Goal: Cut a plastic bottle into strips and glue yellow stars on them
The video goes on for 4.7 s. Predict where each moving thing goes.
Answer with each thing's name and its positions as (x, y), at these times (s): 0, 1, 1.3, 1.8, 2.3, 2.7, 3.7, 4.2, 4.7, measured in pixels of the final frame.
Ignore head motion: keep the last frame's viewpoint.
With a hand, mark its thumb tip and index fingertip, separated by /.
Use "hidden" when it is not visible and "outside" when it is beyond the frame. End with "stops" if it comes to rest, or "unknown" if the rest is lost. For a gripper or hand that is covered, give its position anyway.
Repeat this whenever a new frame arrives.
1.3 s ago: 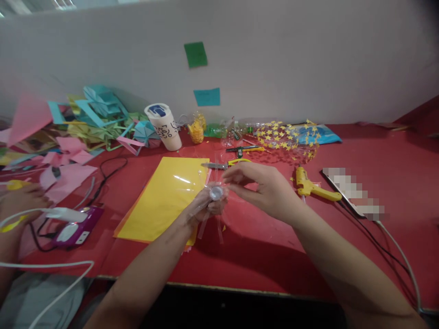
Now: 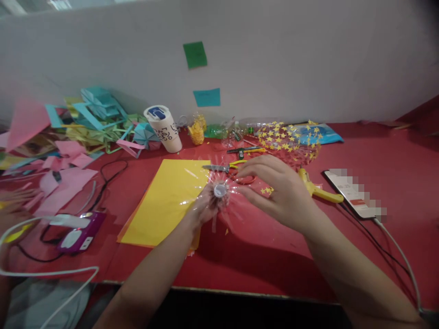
clear plastic bottle top cut into strips: (219, 190) (221, 188) (220, 188) (221, 186) (222, 188) (222, 189) (220, 187) (221, 188) (233, 190)
left hand: (221, 185)/(221, 188) (223, 183)/(221, 183) (219, 184)/(219, 182) (221, 185)/(222, 181) (222, 186)/(224, 182) (221, 185)/(223, 182) (218, 184)/(219, 179) (221, 184)/(222, 179) (215, 175)/(220, 175)
right hand: (238, 185)/(235, 183) (229, 188)/(226, 186) (250, 168)/(246, 165) (246, 179)/(241, 175) (242, 180)/(234, 170) (244, 176)/(237, 169) (245, 176)/(240, 175) (240, 178)/(239, 176) (240, 181)/(241, 185)

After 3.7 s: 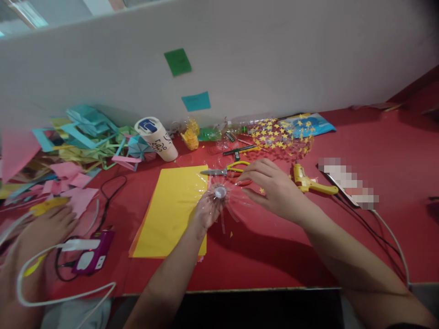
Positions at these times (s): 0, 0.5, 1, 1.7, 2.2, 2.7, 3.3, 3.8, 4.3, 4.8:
clear plastic bottle top cut into strips: (220, 192) (222, 192) (233, 195) stops
yellow hot glue gun: (307, 183) (307, 183) (307, 183) (307, 183) (307, 183) (304, 179) (318, 169) (285, 185) (289, 178) (292, 173)
left hand: (218, 190)/(219, 185) (221, 190)/(221, 185) (214, 182)/(219, 181) (210, 182)/(206, 175) (211, 182)/(209, 177) (207, 181)/(204, 174) (239, 203)/(242, 200) (337, 216)/(340, 237) (323, 231)/(322, 228) (220, 186)/(214, 182)
right hand: (242, 186)/(238, 184) (239, 186)/(237, 184) (238, 188)/(240, 192) (242, 196)/(239, 192) (267, 178)/(263, 175) (306, 183)/(301, 179) (309, 187)/(300, 173) (269, 201)/(265, 189) unknown

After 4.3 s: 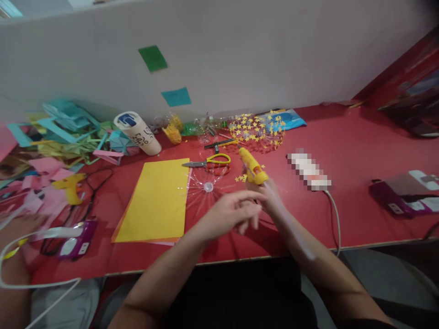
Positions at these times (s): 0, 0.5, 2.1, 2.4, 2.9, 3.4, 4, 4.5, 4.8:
clear plastic bottle top cut into strips: (209, 186) (209, 186) (223, 186) (205, 184) (214, 181) (197, 178) (205, 184) (203, 183) (209, 185)
yellow hot glue gun: (250, 166) (256, 162) hidden (240, 177) (270, 155) (234, 184) (256, 163) (248, 169) (242, 173)
pile of small yellow paper stars: (242, 178) (242, 178) (242, 178) (237, 188) (231, 204) (229, 202) (225, 216) stops
left hand: (259, 202)/(265, 203) (195, 176)/(192, 174) (213, 186)/(219, 189) (195, 179)/(201, 181) (203, 177)/(208, 180) (184, 173)/(188, 177) (194, 178)/(199, 181) (191, 178)/(196, 181) (197, 179)/(201, 182)

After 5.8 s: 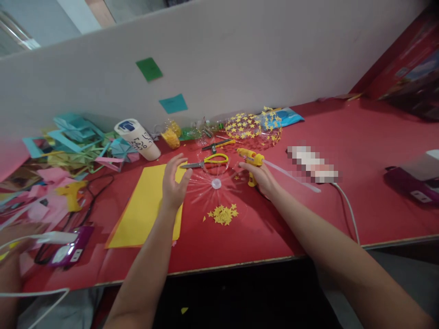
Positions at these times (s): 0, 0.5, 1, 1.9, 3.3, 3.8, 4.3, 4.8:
yellow hot glue gun: (251, 159) (238, 163) (253, 154) (257, 152) (230, 176) (224, 190) (223, 192) (219, 198)
left hand: (189, 169)/(188, 161) (191, 167)/(195, 167) unknown
right hand: (238, 165)/(240, 162) (230, 171)/(231, 170) (243, 155)/(244, 154) (246, 156)/(248, 158) (219, 185)/(225, 185) (219, 191)/(221, 192) (218, 190)/(222, 193) (217, 191)/(218, 196)

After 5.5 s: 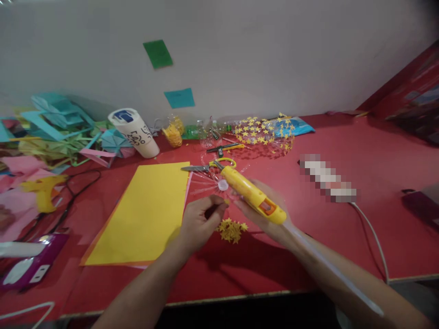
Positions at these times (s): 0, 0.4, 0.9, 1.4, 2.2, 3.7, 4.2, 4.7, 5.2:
yellow hot glue gun: (253, 196) (248, 200) (245, 201) (245, 201) (258, 183) (254, 152) stops
single yellow paper star: hidden (204, 185) (204, 187) (204, 186) (213, 189) (238, 168) (246, 160) (242, 167) (243, 174)
left hand: (221, 204)/(223, 212) (200, 186)/(202, 190) (202, 188)/(206, 193) (202, 188)/(205, 193) (211, 191)/(210, 198) (222, 180)/(222, 173) (226, 178)/(219, 170) (233, 171)/(232, 171) (238, 179)/(238, 182)
right hand: (237, 199)/(238, 199) (230, 208)/(230, 209) (229, 208)/(234, 214) (230, 209)/(241, 217) (236, 191)/(238, 190) (237, 162)/(237, 157) unknown

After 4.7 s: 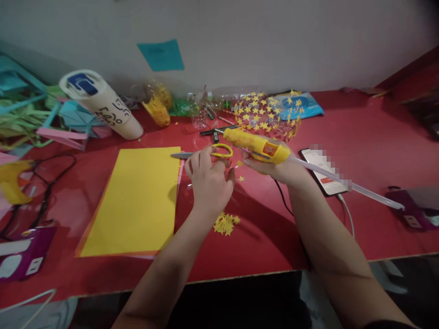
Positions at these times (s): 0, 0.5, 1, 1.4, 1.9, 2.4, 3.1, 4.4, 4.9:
clear plastic bottle top cut into strips: (221, 172) (220, 175) (222, 171) (225, 171) (226, 171) (225, 171) (225, 170) (227, 175) (227, 179)
yellow hot glue gun: (257, 145) (257, 151) (259, 177) (256, 174) (257, 175) (270, 184) (280, 166) (262, 163) (266, 168)
single yellow paper star: (239, 164) (240, 171) (241, 179) (241, 185) (242, 186) (238, 185) (238, 179) (233, 175) (236, 174)
left hand: (228, 167)/(228, 168) (233, 177)/(233, 180) (235, 181)/(237, 182) (237, 183)/(237, 186) (236, 183)/(237, 188) (238, 184)/(236, 188) (236, 180)/(236, 180) (231, 179)/(226, 181) (227, 183)/(232, 168)
right hand: (241, 160)/(244, 155) (242, 164)/(246, 163) (243, 182)/(247, 184) (243, 179)/(247, 181) (244, 179)/(248, 181) (249, 185)/(251, 188) (254, 170)/(255, 176) (249, 172)/(252, 179) (251, 172)/(250, 176)

